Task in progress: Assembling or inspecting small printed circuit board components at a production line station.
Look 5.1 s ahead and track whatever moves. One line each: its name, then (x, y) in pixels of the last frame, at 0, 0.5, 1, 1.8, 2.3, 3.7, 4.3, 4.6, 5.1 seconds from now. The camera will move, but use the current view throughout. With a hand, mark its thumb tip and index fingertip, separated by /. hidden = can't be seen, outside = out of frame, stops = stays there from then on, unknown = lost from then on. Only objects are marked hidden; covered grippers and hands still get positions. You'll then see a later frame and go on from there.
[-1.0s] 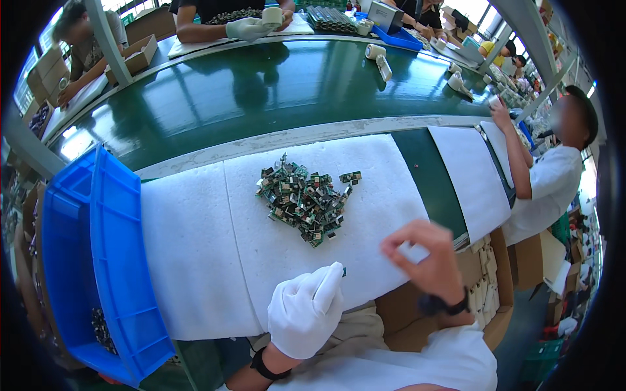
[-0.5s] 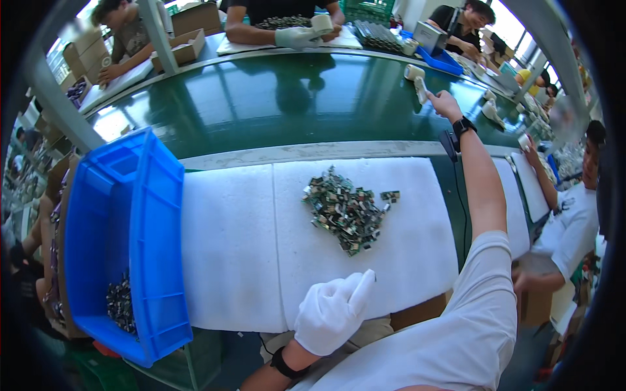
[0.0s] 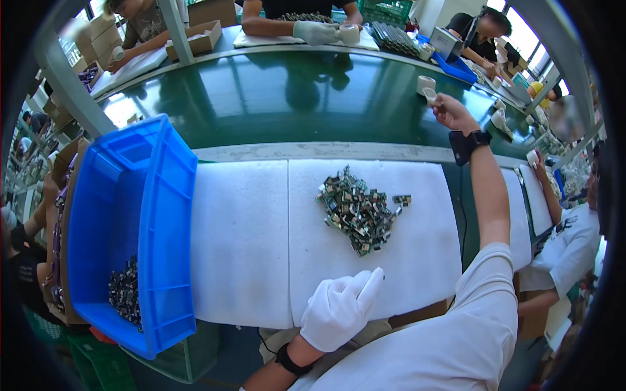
cream handheld fan housing: (428, 91) (433, 232) (429, 273) (430, 272) (424, 283) (426, 275) (430, 280) (428, 282) (424, 281)
small green circuit board: (382, 277) (385, 287) (385, 302) (372, 281) (380, 288) (382, 295) (379, 288) stops
left hand: (360, 287)/(380, 271) (360, 293)/(382, 280) (373, 308)/(388, 289) (364, 293)/(373, 267) (368, 296)/(379, 275) (370, 304)/(383, 285) (369, 298)/(379, 277) stops
right hand: (434, 97)/(430, 106) (455, 274)/(445, 278) (406, 293)/(409, 286) (400, 281)/(398, 273) (391, 296)/(391, 289) (386, 302)/(391, 292) (394, 306)/(393, 295) (400, 289)/(403, 280) (392, 296)/(390, 286)

